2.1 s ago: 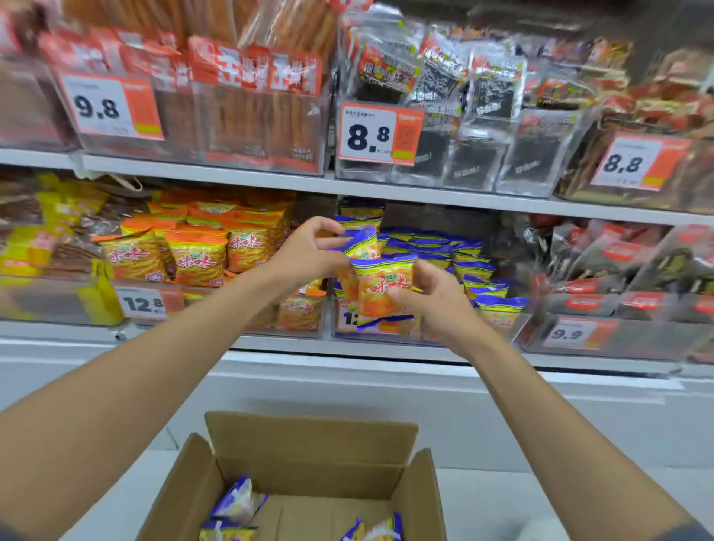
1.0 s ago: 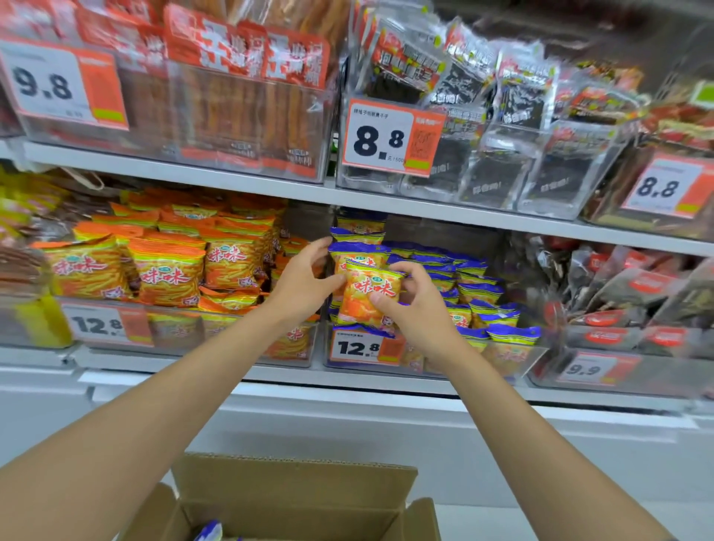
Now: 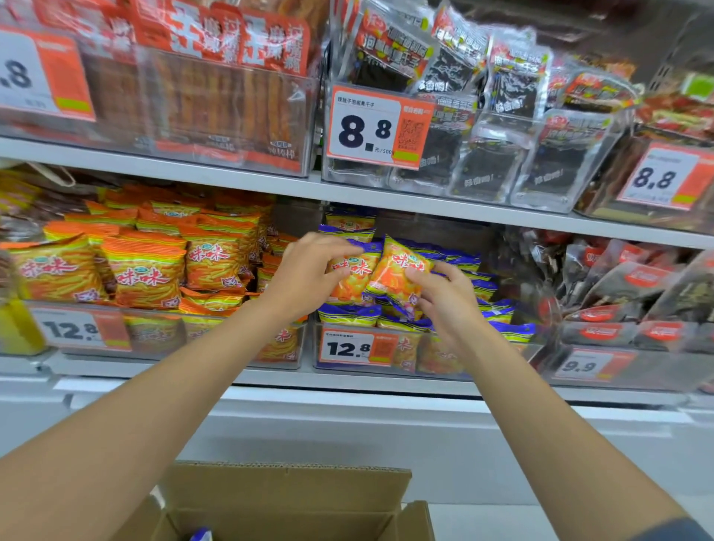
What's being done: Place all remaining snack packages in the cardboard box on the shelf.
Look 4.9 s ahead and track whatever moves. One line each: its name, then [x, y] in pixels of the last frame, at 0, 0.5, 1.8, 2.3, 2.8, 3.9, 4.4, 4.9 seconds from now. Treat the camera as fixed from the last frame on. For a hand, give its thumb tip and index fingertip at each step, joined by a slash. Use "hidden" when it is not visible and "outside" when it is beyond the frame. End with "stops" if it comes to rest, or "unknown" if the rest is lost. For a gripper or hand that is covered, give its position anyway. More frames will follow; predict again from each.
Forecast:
orange snack packet with blue edges: [398, 273] [421, 254] [388, 230] stops
left hand: [349, 266]/[362, 245] [355, 284]/[358, 253] [360, 289]/[359, 257] [356, 289]/[358, 253] [335, 275]/[320, 245] outside outside outside
right hand: [406, 270]/[427, 266] [422, 246]/[444, 241] [393, 239]/[403, 213] [396, 238]/[414, 206] [361, 266]/[358, 254] outside outside outside

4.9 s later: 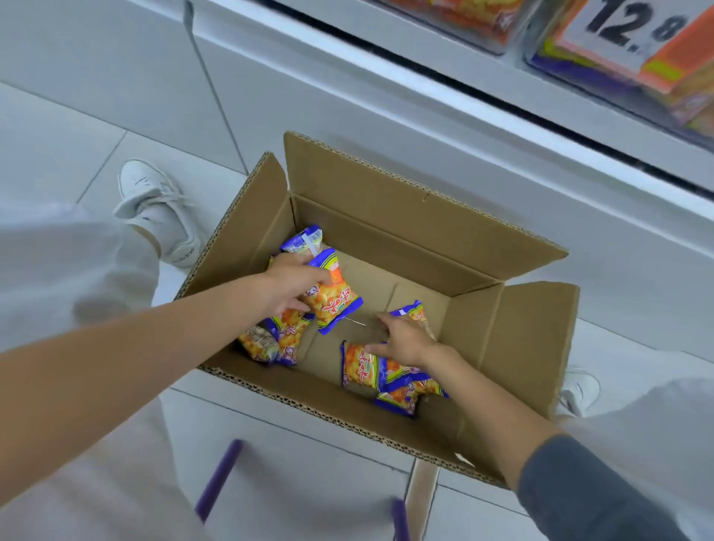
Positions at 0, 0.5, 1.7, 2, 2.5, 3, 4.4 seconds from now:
orange snack packet with blue edges: [331, 292] [335, 247] outside hidden hidden hidden hidden
orange snack packet with blue edges: [359, 366] [379, 301] outside outside outside outside outside
left hand: [334, 284]/[321, 266] [329, 262]/[317, 238] outside outside outside outside [387, 235]/[383, 225]
right hand: [365, 348]/[375, 319] [396, 297]/[389, 275] outside outside outside outside [436, 273]/[425, 267]

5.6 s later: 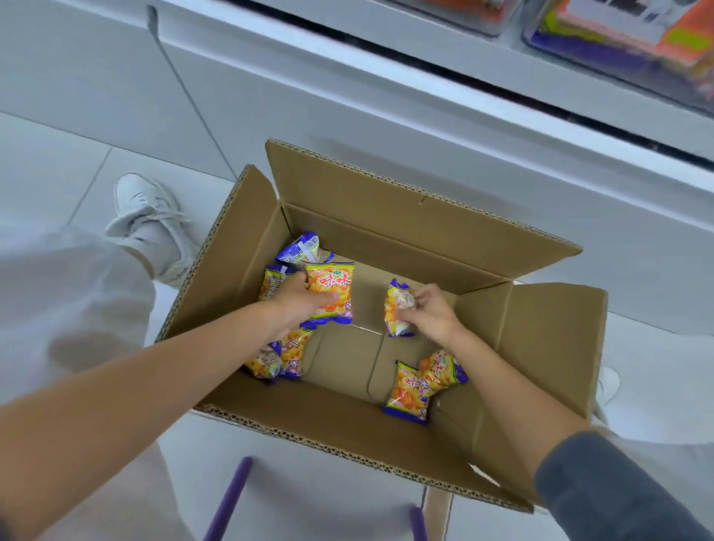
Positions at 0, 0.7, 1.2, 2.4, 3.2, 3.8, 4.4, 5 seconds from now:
orange snack packet with blue edges: [330, 292] [458, 195] hidden hidden hidden hidden hidden hidden
orange snack packet with blue edges: [398, 308] [498, 171] outside outside outside stops
orange snack packet with blue edges: [442, 370] [442, 370] [442, 370] [442, 370] [442, 370] [442, 370] [367, 334] [342, 330]
left hand: [342, 291]/[329, 280] [443, 176]/[459, 172] unknown
right hand: [396, 316]/[413, 300] [520, 208]/[500, 175] unknown

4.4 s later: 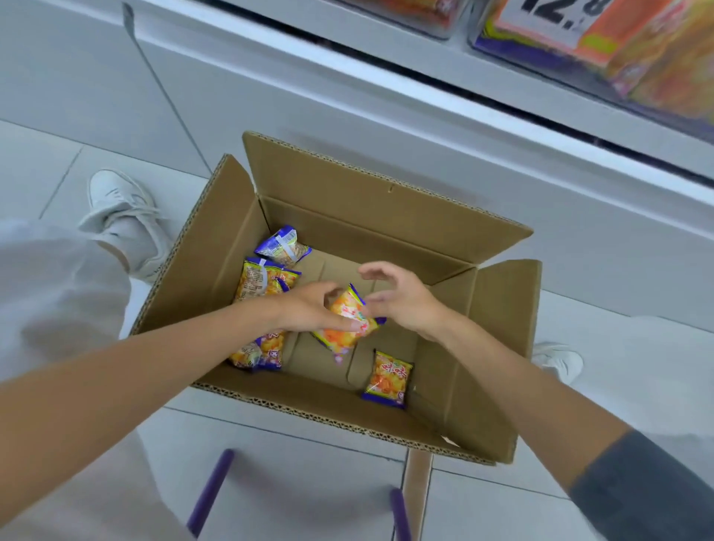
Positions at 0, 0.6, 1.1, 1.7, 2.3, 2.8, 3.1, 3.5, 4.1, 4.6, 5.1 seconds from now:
orange snack packet with blue edges: [344, 321] [320, 320] [353, 259] outside outside outside outside outside outside outside outside
orange snack packet with blue edges: [388, 377] [383, 379] [381, 257] outside outside outside outside outside outside outside outside
left hand: [359, 330]/[345, 300] [335, 319]/[324, 303] [384, 206]/[396, 242] outside outside outside outside outside outside outside outside
right hand: [365, 315]/[360, 276] [384, 382]/[383, 372] [383, 251]/[395, 219] outside outside outside outside outside outside outside outside

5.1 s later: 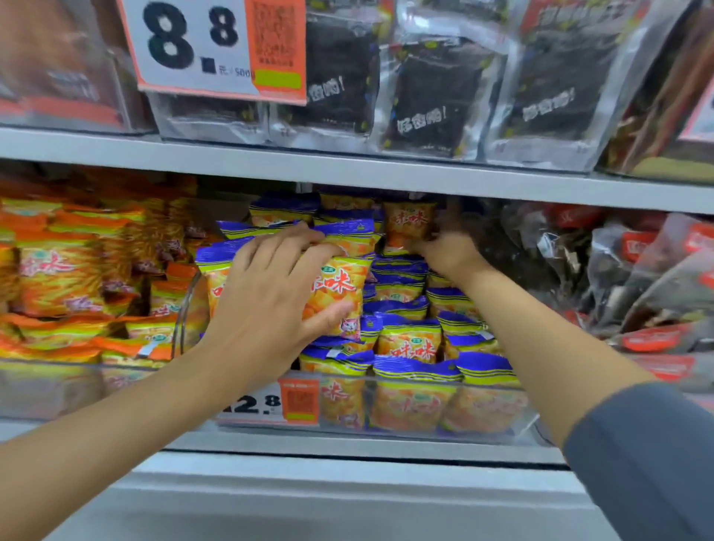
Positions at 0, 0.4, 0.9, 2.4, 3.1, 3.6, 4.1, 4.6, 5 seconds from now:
left hand: [348, 298]/[333, 257] [348, 298]/[334, 259] [323, 291]/[336, 254] [286, 324]/[270, 229] outside outside outside outside outside
right hand: [401, 240]/[438, 195] [399, 240]/[414, 203] [402, 239]/[418, 201] [326, 308]/[353, 232] outside outside outside outside outside

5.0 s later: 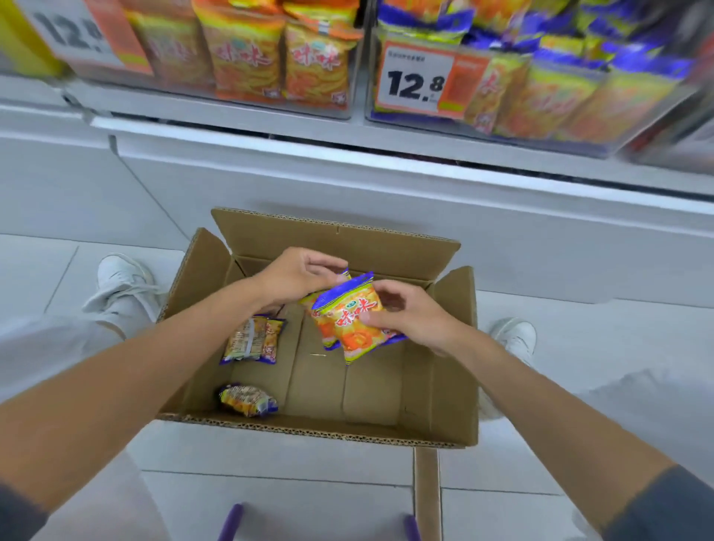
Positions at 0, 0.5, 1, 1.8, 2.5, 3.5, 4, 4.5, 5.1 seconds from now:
orange snack packet with blue edges: [355, 318] [454, 187] outside outside outside outside stops
orange snack packet with blue edges: [324, 316] [425, 195] hidden hidden hidden hidden hidden hidden hidden
left hand: [342, 282]/[348, 269] [456, 157]/[441, 167] outside outside outside [444, 1]/outside outside outside outside
right hand: [357, 320]/[357, 295] [457, 194]/[469, 168] outside outside outside outside outside outside outside

